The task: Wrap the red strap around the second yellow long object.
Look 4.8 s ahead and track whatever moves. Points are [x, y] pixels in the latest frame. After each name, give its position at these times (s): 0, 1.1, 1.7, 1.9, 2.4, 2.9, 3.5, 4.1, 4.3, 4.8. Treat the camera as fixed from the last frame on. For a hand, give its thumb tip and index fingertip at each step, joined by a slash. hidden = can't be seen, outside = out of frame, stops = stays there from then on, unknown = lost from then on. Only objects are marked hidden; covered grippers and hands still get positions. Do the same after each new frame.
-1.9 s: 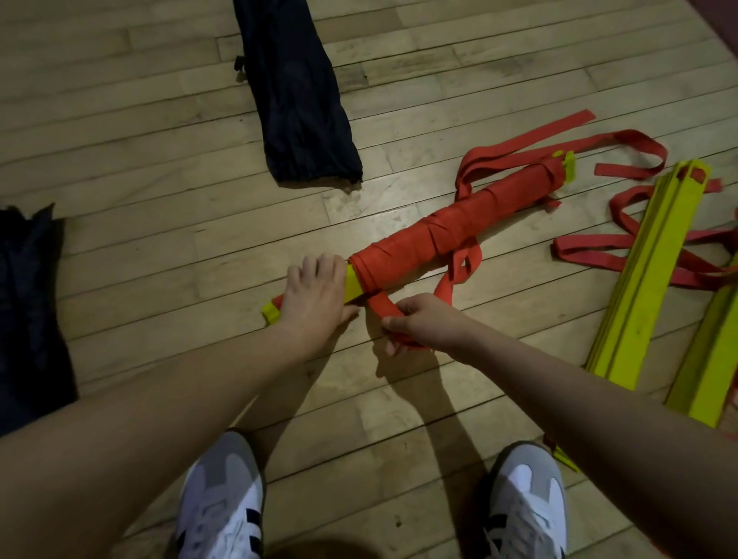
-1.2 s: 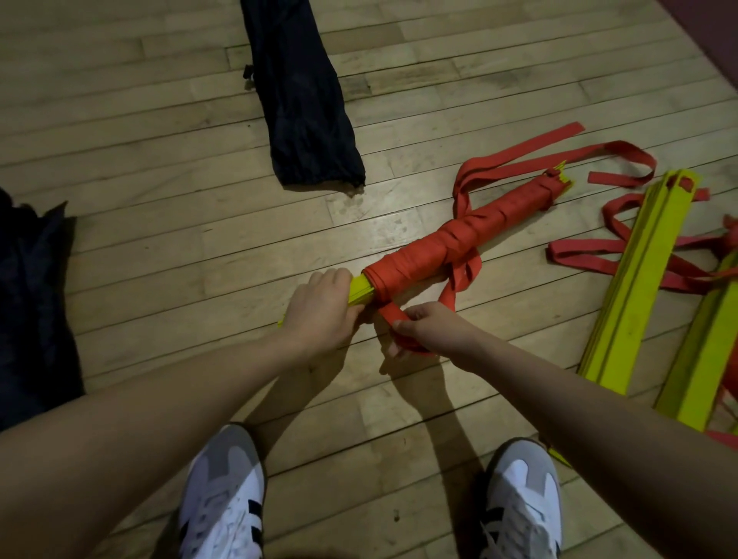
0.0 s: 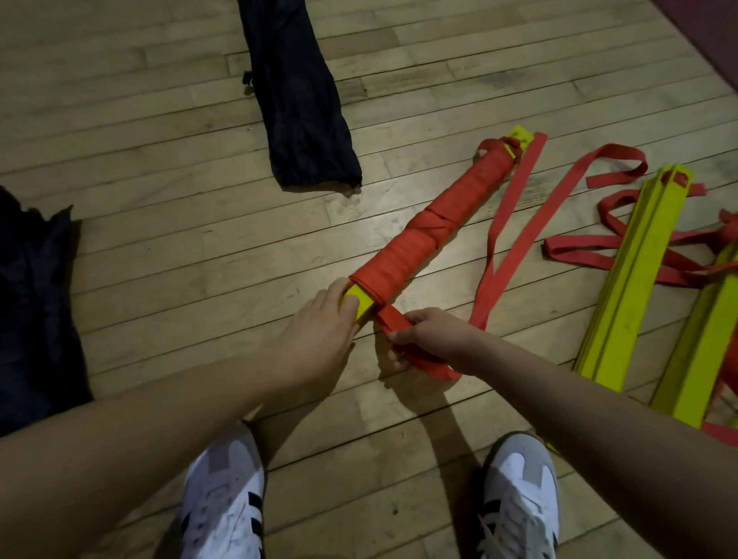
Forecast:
yellow slat bundle with red strap: [421, 239] [447, 260] [409, 225] [405, 226] [418, 238] [415, 235] [434, 250] [405, 209] [410, 213] [427, 250]
left hand: [359, 324]/[353, 290] [368, 337]/[365, 308] [335, 294]/[312, 247] [318, 279]/[301, 219] [364, 320]/[354, 280] [352, 305]/[341, 282] [363, 331]/[362, 284] [305, 266]/[303, 212] [324, 279]/[320, 234] [351, 309]/[336, 270]
right hand: [392, 339]/[390, 340] [399, 352]/[397, 350] [389, 332]/[393, 344] [387, 316]/[385, 329] [380, 305]/[370, 327] [386, 321]/[379, 326] [402, 339]/[399, 350] [371, 294]/[374, 312] [366, 310]/[368, 323] [383, 338]/[376, 341]

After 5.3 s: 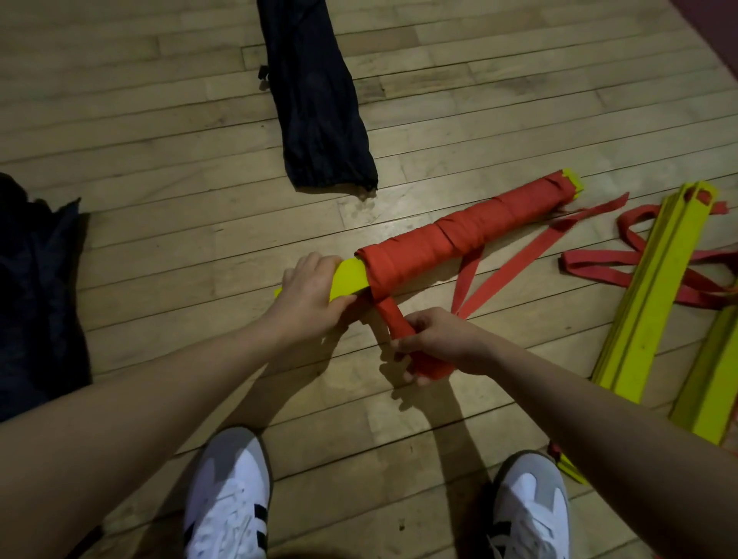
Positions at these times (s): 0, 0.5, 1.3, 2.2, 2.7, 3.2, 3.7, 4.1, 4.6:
yellow slat bundle with red strap: [438, 240] [424, 231] [443, 255] [439, 222] [456, 260] [444, 234] [458, 243] [461, 260] [459, 235]
left hand: [353, 291]/[341, 254] [339, 295]/[340, 263] [346, 339]/[342, 300] [331, 272]/[333, 209] [356, 340]/[361, 308] [336, 295]/[335, 235] [362, 315]/[358, 274] [359, 330]/[351, 289] [342, 294]/[344, 260]
right hand: [394, 345]/[393, 346] [380, 317]/[377, 324] [385, 343]/[380, 349] [383, 304]/[382, 319] [396, 331]/[390, 334] [393, 344]/[389, 347] [396, 334]/[388, 337] [400, 344]/[400, 361] [395, 316]/[391, 330]

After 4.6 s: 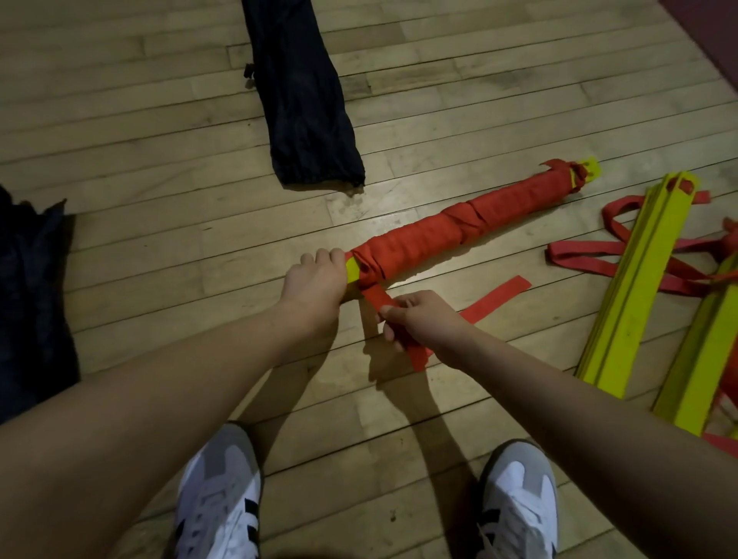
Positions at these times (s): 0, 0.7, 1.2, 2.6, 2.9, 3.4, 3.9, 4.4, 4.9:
yellow slat bundle with red strap: [444, 228] [462, 275] [457, 241] [486, 273] [484, 265] [488, 267] [492, 288] [468, 264] [458, 245]
left hand: [330, 290]/[332, 256] [363, 335]/[365, 292] [356, 302]/[340, 248] [361, 313]/[359, 282] [351, 302]/[352, 267] [346, 294]/[351, 265] [369, 327]/[360, 301] [371, 313]/[349, 286] [348, 284]/[335, 254]
right hand: [382, 309]/[378, 324] [392, 360]/[385, 364] [392, 341]/[386, 344] [401, 339]/[397, 354] [406, 331]/[398, 348] [399, 314]/[393, 330] [392, 337]/[389, 352] [405, 327]/[395, 343] [389, 301]/[380, 313]

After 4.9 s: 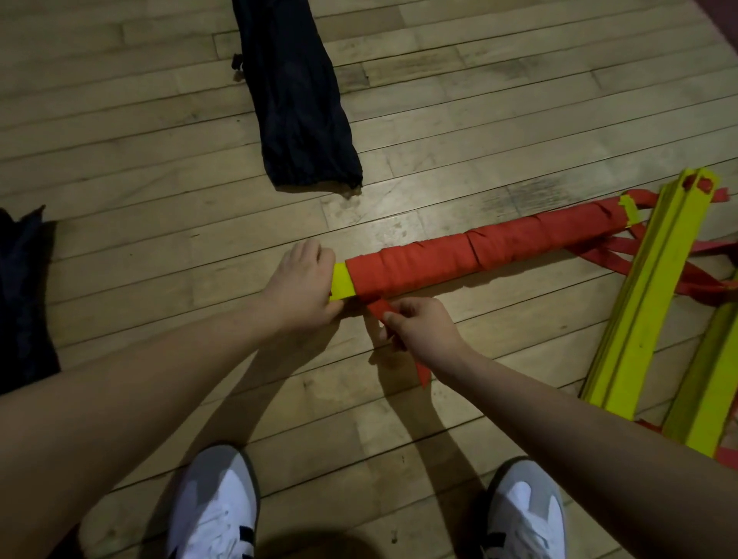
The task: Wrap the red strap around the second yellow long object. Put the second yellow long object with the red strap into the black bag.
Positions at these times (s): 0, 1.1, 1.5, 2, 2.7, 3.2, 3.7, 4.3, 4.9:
yellow slat bundle with red strap: [461, 254] [418, 224] [435, 233] [440, 231] [460, 255] [468, 252] [477, 248] [476, 232] [467, 222]
left hand: [344, 294]/[331, 263] [331, 313]/[314, 262] [327, 310]/[314, 268] [306, 301]/[308, 268] [328, 327]/[317, 291] [311, 291]/[300, 265] [304, 254]/[298, 225] [243, 254]/[227, 223] [31, 343]/[33, 338]
right hand: [388, 313]/[378, 327] [352, 330]/[348, 344] [353, 326]/[344, 341] [351, 324]/[349, 342] [339, 307]/[338, 301] [352, 305]/[336, 263] [312, 249]/[310, 210] [264, 244]/[262, 221] [65, 325]/[47, 308]

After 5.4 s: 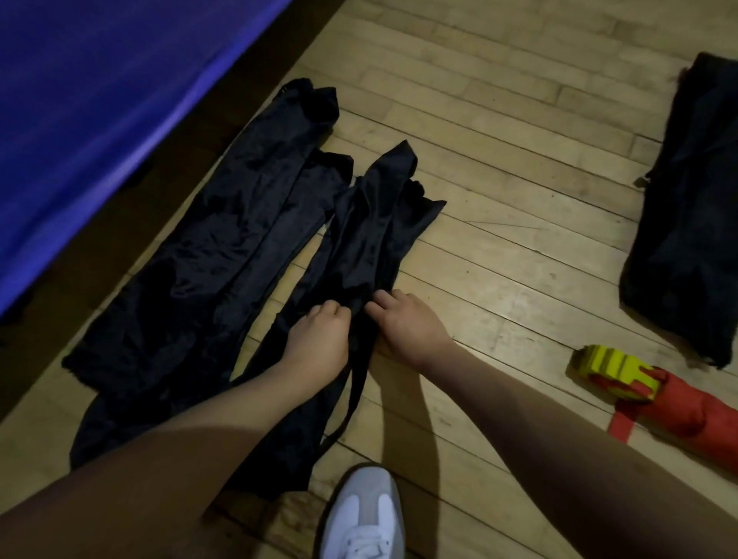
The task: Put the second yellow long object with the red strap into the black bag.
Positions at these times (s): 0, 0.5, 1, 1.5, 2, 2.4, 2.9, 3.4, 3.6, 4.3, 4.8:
black bag with carry strap: [334, 300] [372, 318] [452, 287] [623, 291] [664, 291] [654, 288] [677, 296] [690, 308] [707, 308] [713, 304] [700, 302]
left hand: [343, 328]/[348, 308] [372, 284]/[366, 281] [452, 304]/[432, 267] [593, 308]/[580, 298] [561, 335]/[568, 329] [525, 370]/[533, 346] [564, 376]/[555, 368] [607, 422]/[590, 417] [626, 419]/[594, 403] [651, 348]/[649, 348] [610, 373]/[602, 379]
right hand: [380, 323]/[365, 303] [404, 298]/[397, 288] [506, 279]/[491, 271] [640, 332]/[662, 274] [572, 391]/[575, 365] [565, 394]/[557, 374] [651, 408]/[645, 378] [667, 442]/[653, 434] [706, 443]/[692, 432] [695, 416]/[708, 421] [687, 410]/[684, 383]

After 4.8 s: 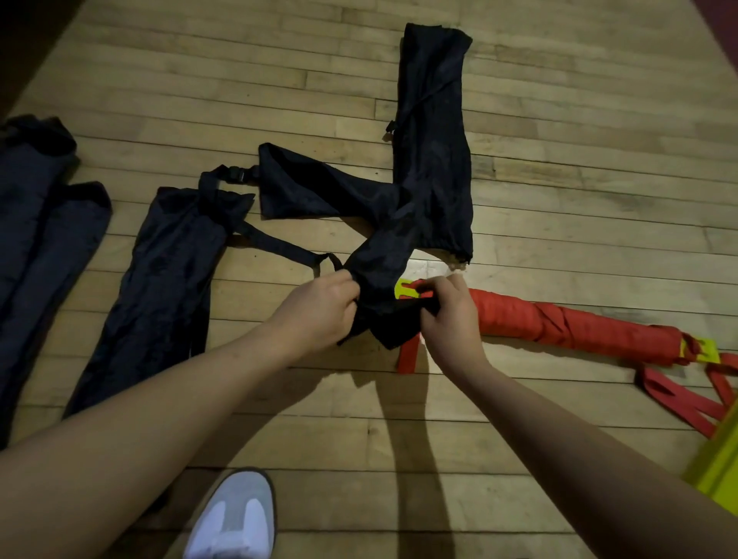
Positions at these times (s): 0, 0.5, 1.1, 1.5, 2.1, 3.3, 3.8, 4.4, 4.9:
yellow slat bundle with red strap: [551, 324] [551, 324] [550, 331] [562, 342] [625, 378] [515, 397] [471, 341] [518, 384] [460, 372]
black bag with carry strap: [390, 217] [392, 215] [394, 216] [394, 220] [396, 223] [388, 214] [368, 207] [388, 217] [369, 190]
left hand: [353, 297]/[352, 305] [371, 298]/[387, 285] [385, 314]/[389, 306] [388, 319]/[378, 326] [370, 323]/[373, 317] [410, 285]/[421, 268] [371, 264]/[381, 249] [420, 285]/[431, 280] [404, 264]/[416, 260]
right hand: [424, 303]/[418, 283] [413, 310]/[410, 288] [408, 313]/[416, 273] [425, 321]/[424, 278] [449, 326]/[453, 272] [418, 328]/[443, 290] [383, 295]/[407, 268] [434, 344]/[458, 314] [418, 304]/[446, 281]

